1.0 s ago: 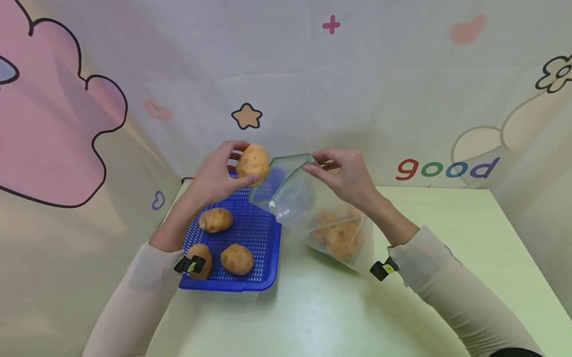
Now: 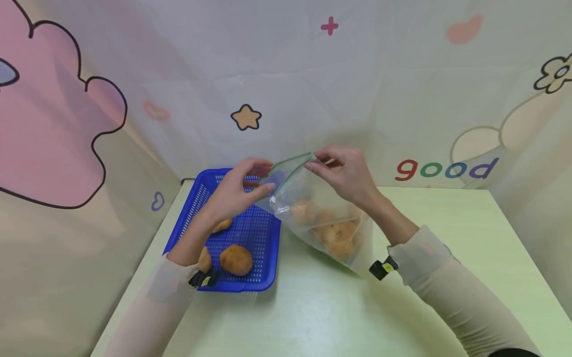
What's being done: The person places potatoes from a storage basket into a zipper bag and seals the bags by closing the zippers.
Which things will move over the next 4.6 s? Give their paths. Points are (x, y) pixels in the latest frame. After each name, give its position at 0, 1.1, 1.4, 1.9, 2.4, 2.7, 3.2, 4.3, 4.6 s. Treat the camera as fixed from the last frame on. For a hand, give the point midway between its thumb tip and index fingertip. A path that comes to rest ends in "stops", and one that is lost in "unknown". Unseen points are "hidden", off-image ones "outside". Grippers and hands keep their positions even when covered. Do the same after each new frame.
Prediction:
clear zipper bag with green seal: (316, 210) (315, 210) (315, 211) (316, 210) (317, 210) (317, 210) (317, 211) (339, 190) (335, 193)
round yellow potato: (236, 260) (237, 260) (238, 257) (236, 183) (276, 176) (275, 184) (285, 200) hidden hidden
left hand: (277, 175) (253, 245) (253, 247) (245, 179) (279, 169) (278, 173) (269, 195) (308, 159) (285, 180)
right hand: (310, 167) (314, 165) (313, 165) (314, 165) (314, 165) (315, 165) (320, 165) (379, 147) (362, 146)

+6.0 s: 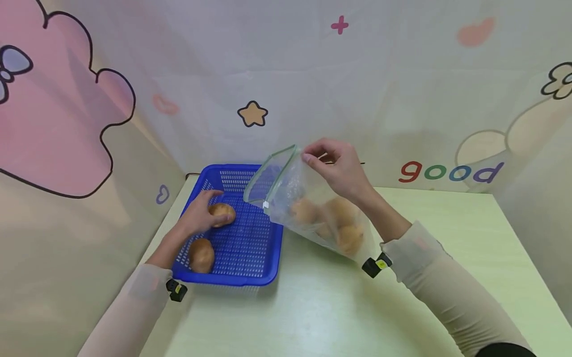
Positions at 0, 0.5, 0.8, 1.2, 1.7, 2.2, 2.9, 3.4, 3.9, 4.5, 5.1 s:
oblong spotted potato: (221, 214) (226, 210) (232, 167) (269, 170) (296, 204) stops
brownish potato: (202, 256) (202, 256) (202, 256) (202, 256) (202, 256) (202, 256) (203, 258) (207, 251) (223, 194) (274, 171) (293, 191)
left hand: (234, 202) (235, 206) (241, 170) (273, 172) (277, 174) (241, 200) (229, 238) (228, 236) (239, 189) (285, 167) (271, 190)
right hand: (305, 158) (311, 159) (313, 159) (313, 158) (314, 158) (314, 160) (315, 161) (317, 162) (316, 162) (316, 162) (325, 165)

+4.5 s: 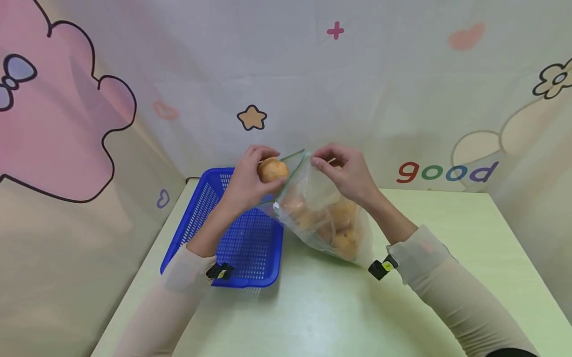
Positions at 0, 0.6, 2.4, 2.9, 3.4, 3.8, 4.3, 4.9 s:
clear zipper bag with green seal: (316, 207) (318, 209) (367, 211) (360, 217) (359, 216) (371, 215) (384, 224) (381, 237)
brownish potato: (273, 173) (292, 192) hidden hidden hidden hidden hidden hidden
left hand: (284, 168) (271, 192) (349, 204) (324, 181) (315, 173) (314, 173) (340, 196) (335, 200)

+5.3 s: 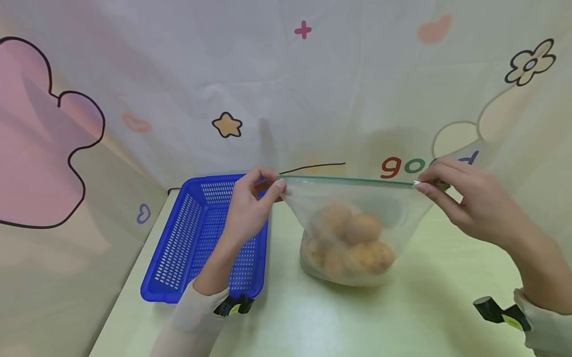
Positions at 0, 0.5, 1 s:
left hand: (285, 181) (309, 190) unknown
right hand: (411, 187) (423, 171) unknown

